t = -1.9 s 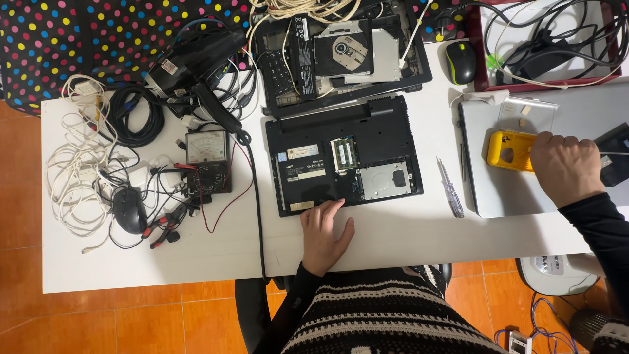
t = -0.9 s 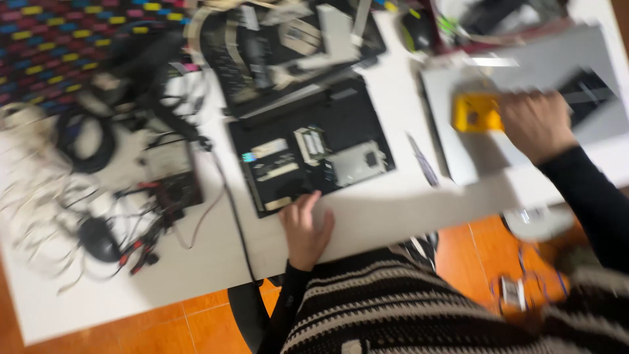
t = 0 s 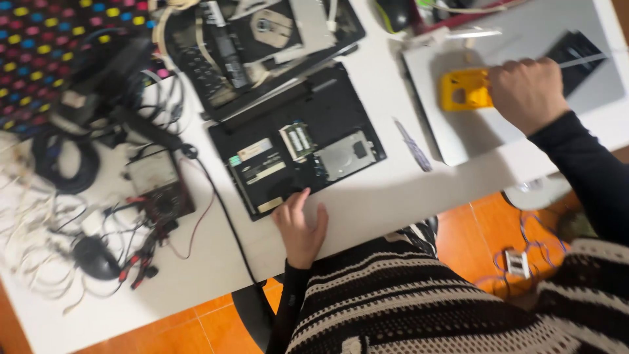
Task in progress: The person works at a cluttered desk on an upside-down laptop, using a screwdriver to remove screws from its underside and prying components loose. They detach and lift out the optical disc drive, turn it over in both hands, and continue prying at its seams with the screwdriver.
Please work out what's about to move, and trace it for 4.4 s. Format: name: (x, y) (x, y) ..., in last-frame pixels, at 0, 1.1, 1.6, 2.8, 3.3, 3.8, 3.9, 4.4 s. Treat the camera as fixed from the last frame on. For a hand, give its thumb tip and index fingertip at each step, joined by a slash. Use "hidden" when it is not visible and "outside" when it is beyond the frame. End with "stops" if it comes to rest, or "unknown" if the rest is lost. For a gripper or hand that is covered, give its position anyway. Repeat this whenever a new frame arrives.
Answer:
long screwdriver with yellow and red handle: (558, 66) (470, 96) (337, 110) hidden (436, 9) (399, 54) (398, 61) (391, 79)
left hand: (320, 206)/(304, 189) (319, 180)/(315, 164) (292, 127)/(304, 125) (217, 113)/(242, 97) (226, 107)/(248, 95) (228, 108)/(247, 95) stops
right hand: (493, 82)/(505, 87) (435, 95)/(436, 90) (311, 133)/(307, 122) unknown

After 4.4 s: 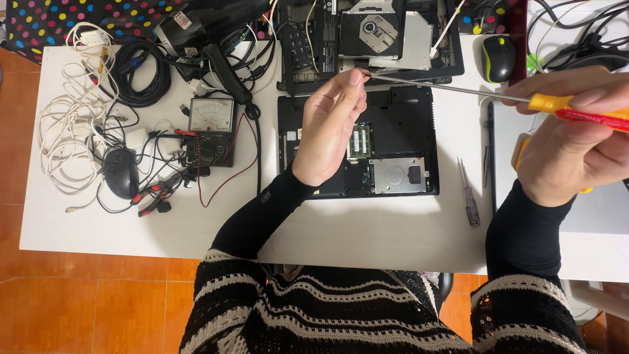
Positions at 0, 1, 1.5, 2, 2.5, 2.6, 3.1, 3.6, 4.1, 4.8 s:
long screwdriver with yellow and red handle: (521, 99) hidden hidden (395, 115) (369, 122) (367, 120) (365, 123) (363, 124) (366, 129) (368, 140)
left hand: (355, 81)/(371, 79) (361, 100)/(370, 99) (351, 126)/(352, 127) (355, 153)/(349, 148) (350, 162)/(346, 153) (349, 161)/(344, 153) (349, 168)/(344, 160) (350, 169)/(343, 161) (346, 165)/(343, 158) (346, 165)/(343, 159)
right hand: (579, 142)/(575, 101) (560, 129)/(550, 116) unknown

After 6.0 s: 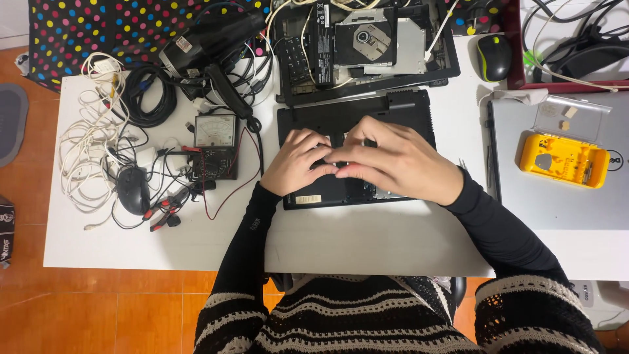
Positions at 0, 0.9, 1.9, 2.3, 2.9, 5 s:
long screwdriver with yellow and red handle: hidden (346, 162) (353, 148) (354, 155) (360, 153) hidden
left hand: (337, 175)/(331, 156) (334, 172)/(329, 154) (334, 171)/(328, 155) (335, 170)/(330, 154) (331, 163)/(327, 150) (325, 153)/(324, 136)
right hand: (343, 173)/(332, 154) (344, 171)/(331, 155) (345, 161)/(348, 147) (349, 164)/(347, 151) (358, 165)/(357, 148) unknown

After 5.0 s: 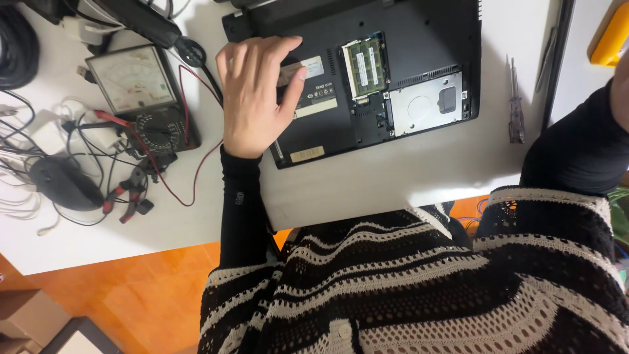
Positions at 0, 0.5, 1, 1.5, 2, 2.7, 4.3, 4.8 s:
long screwdriver with yellow and red handle: hidden hidden outside (562, 16) (532, 21) (508, 30) (497, 13) (497, 13)
silver and black optical drive with exposed spindle: hidden hidden outside outside outside outside outside (163, 212)
left hand: (303, 70)/(293, 42) (291, 59)/(283, 40) (291, 62)/(284, 45) (274, 53)/(264, 29) (278, 59)/(271, 38) outside outside (131, 249)/(160, 141)

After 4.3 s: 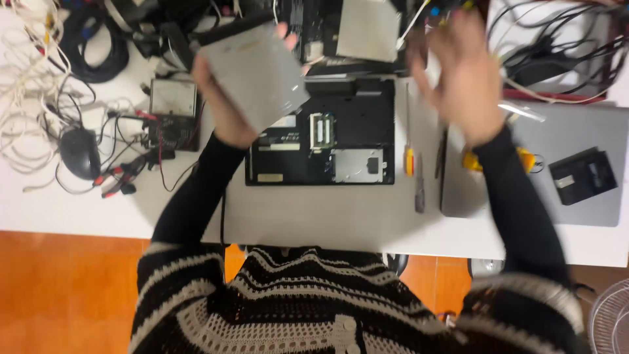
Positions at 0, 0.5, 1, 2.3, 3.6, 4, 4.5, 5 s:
silver and black optical drive with exposed spindle: (254, 76) (177, 188) (195, 182) (335, 143) (251, 81) (257, 85) (239, 73) (239, 70)
left hand: (196, 65)/(269, 30) (134, 217)/(184, 156) (149, 187)/(195, 129) (304, 148)/(294, 102) (217, 93)/(222, 62) (227, 100)/(228, 74) (223, 92)/(205, 66) (223, 92)/(204, 69)

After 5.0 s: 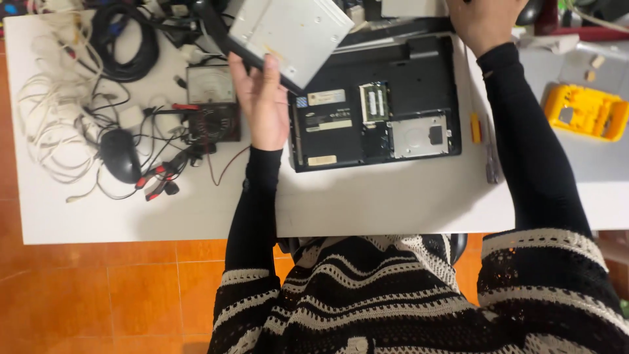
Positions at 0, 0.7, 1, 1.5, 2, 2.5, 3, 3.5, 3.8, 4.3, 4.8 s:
silver and black optical drive with exposed spindle: (290, 31) (305, 38) (338, 70) (368, 102) (373, 124) (383, 128) (374, 124) (366, 114) (373, 120) stops
left hand: (267, 62)/(245, 38) (295, 78)/(275, 64) (323, 107)/(321, 116) (332, 107)/(328, 93) (353, 130)/(349, 102) (365, 142)/(358, 119) (359, 139)/(350, 114) (350, 140)/(341, 109) (354, 145)/(347, 115) stops
right hand: outside outside outside (408, 104)/(403, 84) (406, 130)/(408, 108) (392, 141)/(405, 103) (402, 134)/(423, 105) (383, 154)/(382, 132) (383, 150)/(383, 125) (385, 153)/(385, 129) (388, 153)/(390, 131)

